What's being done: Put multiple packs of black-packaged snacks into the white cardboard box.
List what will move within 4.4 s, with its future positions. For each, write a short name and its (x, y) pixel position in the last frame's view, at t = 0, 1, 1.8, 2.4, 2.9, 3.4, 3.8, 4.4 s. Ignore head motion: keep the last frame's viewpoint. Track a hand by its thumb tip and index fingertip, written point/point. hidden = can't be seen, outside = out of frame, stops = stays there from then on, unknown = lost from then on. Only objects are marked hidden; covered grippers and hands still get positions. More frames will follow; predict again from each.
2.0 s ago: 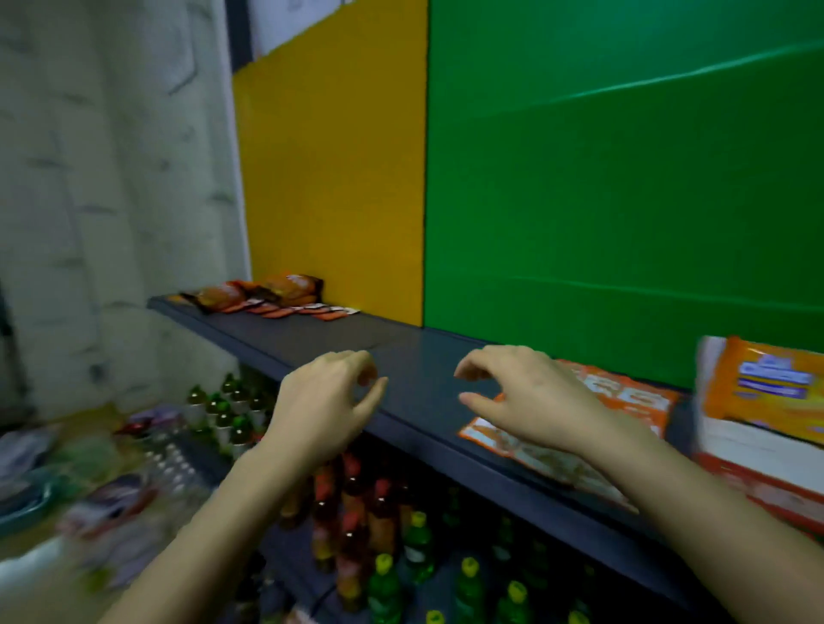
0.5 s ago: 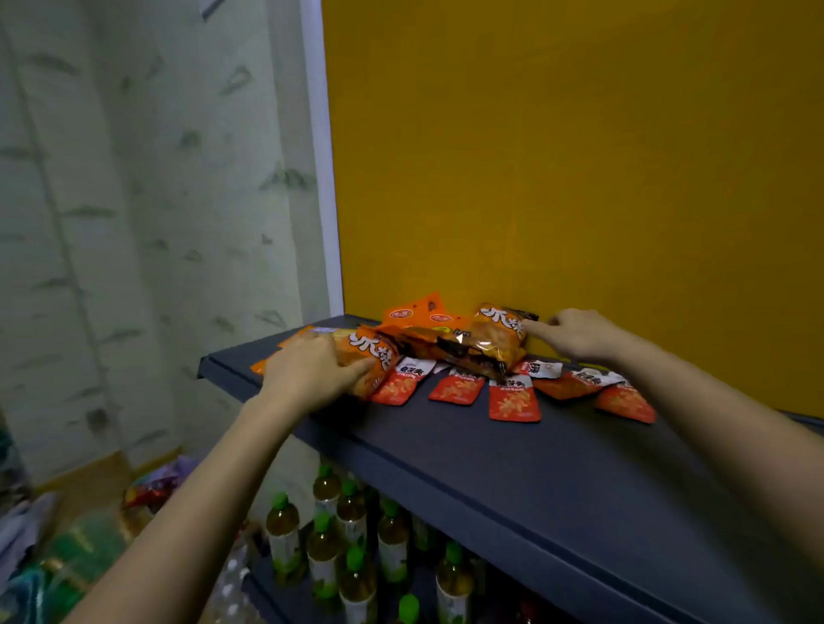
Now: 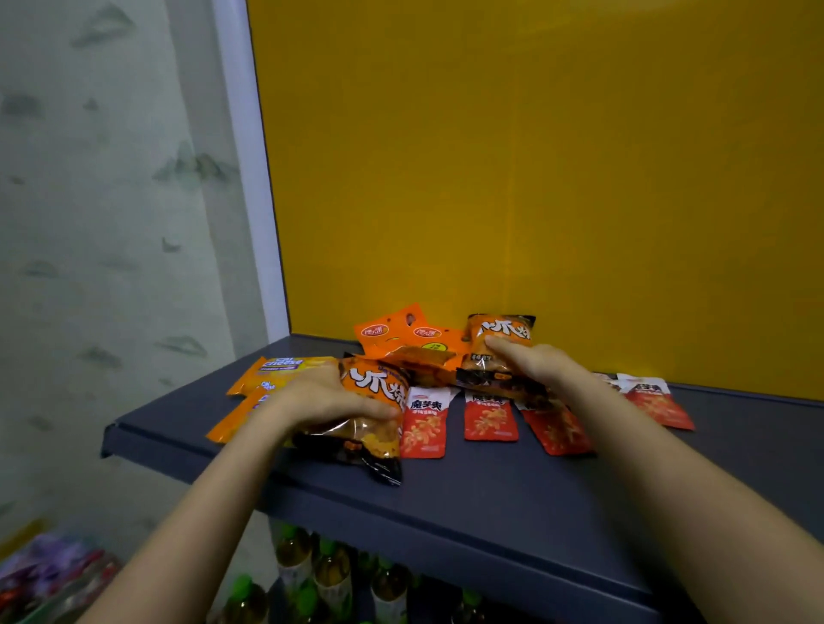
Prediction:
orange and black snack bag: (358, 414) (510, 388) hidden hidden hidden hidden hidden hidden
orange and black snack bag: (497, 354) (657, 330) hidden hidden hidden hidden hidden hidden
left hand: (396, 412)/(375, 391) (536, 399)/(500, 356) unknown
right hand: (483, 337)/(517, 355) (647, 331)/(644, 342) unknown

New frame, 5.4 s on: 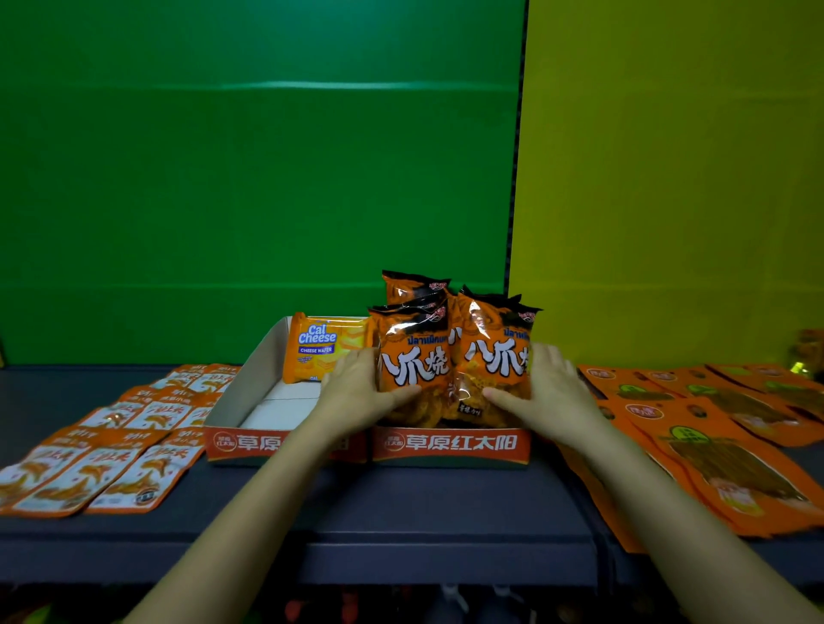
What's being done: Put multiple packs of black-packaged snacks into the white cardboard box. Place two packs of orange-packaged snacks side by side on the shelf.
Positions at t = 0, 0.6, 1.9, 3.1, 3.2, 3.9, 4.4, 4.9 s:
left hand: (418, 381)/(388, 350) (113, 468)/(100, 472) outside outside outside outside outside outside
right hand: (477, 387)/(526, 339) (184, 461)/(176, 425) outside outside outside outside outside outside

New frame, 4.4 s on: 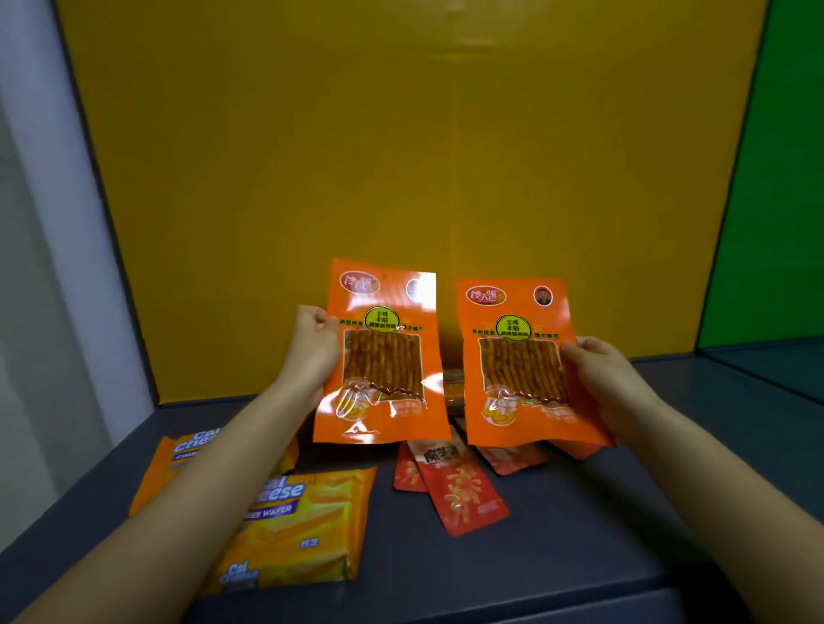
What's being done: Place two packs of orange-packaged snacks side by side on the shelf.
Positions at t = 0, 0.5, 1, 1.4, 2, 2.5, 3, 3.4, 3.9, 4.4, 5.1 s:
flat orange spicy strip pack: (382, 356) (717, 380) outside outside outside outside outside outside outside outside outside
flat orange spicy strip pack: (525, 364) outside outside outside outside outside outside outside outside outside outside
left hand: (332, 316)/(335, 314) (685, 322)/(688, 314) outside outside outside outside outside outside outside outside outside
right hand: (560, 340)/(550, 349) outside outside outside outside outside outside outside outside outside outside

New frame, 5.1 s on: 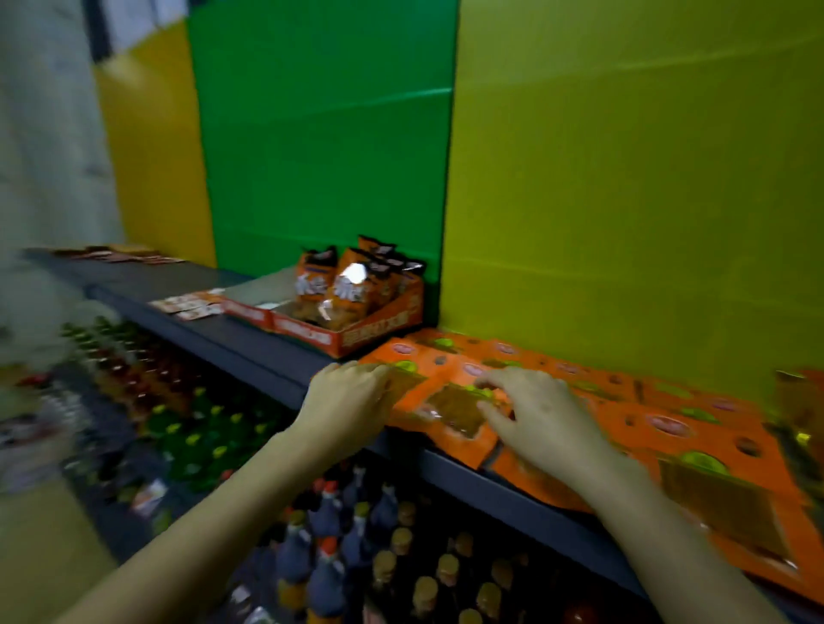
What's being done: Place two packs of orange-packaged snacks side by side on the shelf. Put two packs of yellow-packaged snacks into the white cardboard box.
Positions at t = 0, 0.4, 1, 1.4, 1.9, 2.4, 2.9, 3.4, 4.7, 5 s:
yellow Cal Cheese wafer pack: hidden hidden hidden hidden (114, 247) (114, 247) (114, 247) (114, 247) (113, 242) (105, 227)
left hand: (390, 396)/(376, 403) (138, 389)/(137, 390) outside outside outside outside (37, 236)/(40, 237) (72, 229)/(74, 231) (113, 239)/(115, 239) (106, 224)/(104, 225)
right hand: (473, 395)/(467, 374) (204, 378)/(206, 359) outside outside outside (17, 251)/(25, 249) (105, 240)/(116, 245) (115, 241)/(146, 243) (129, 241)/(133, 245) (125, 233)/(127, 237)

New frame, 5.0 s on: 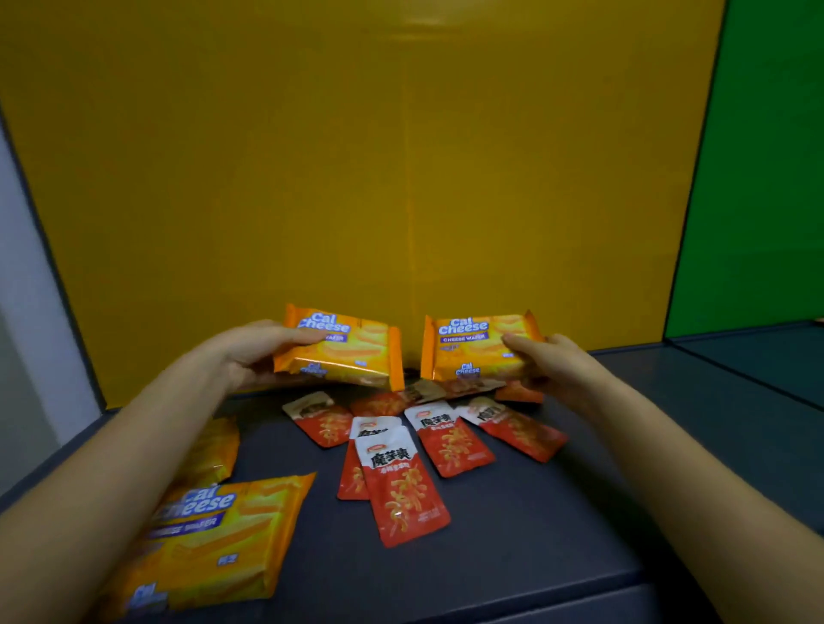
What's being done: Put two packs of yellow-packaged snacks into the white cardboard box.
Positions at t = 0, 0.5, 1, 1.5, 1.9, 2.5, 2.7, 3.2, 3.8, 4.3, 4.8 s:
yellow Cal Cheese wafer pack: (341, 349) (692, 357) outside outside outside outside outside outside outside outside outside
yellow Cal Cheese wafer pack: (482, 347) outside outside outside outside outside outside outside outside outside outside
left hand: (328, 338)/(322, 345) (664, 346)/(659, 343) outside outside outside outside outside outside outside outside outside
right hand: (498, 336)/(505, 348) outside outside outside outside outside outside outside outside outside outside

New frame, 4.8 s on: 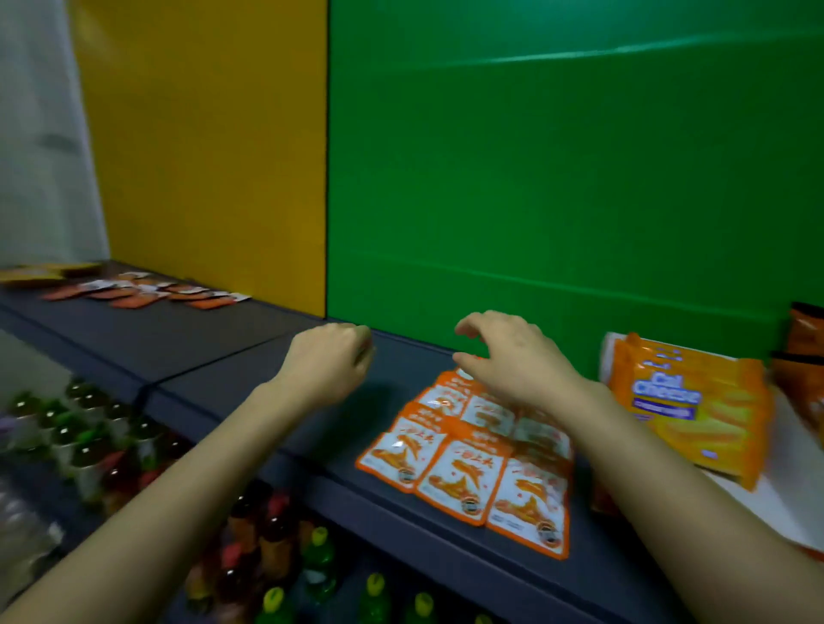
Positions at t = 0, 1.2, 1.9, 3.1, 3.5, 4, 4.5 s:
yellow Cal Cheese wafer pack: hidden (53, 266) (53, 266) (57, 267) (57, 264) (43, 236) (90, 270)
yellow Cal Cheese wafer pack: (26, 275) (26, 275) (26, 275) (31, 270) (36, 262) (58, 260) (64, 306)
left hand: (372, 338)/(364, 340) outside outside (53, 261)/(56, 252) (49, 259)/(63, 256) (38, 227)/(42, 230) (77, 255)/(83, 261)
right hand: (449, 350)/(453, 323) outside outside/(39, 267) (14, 267)/(50, 259) (29, 250)/(40, 253) (63, 243)/(56, 251) (70, 286)/(60, 300)

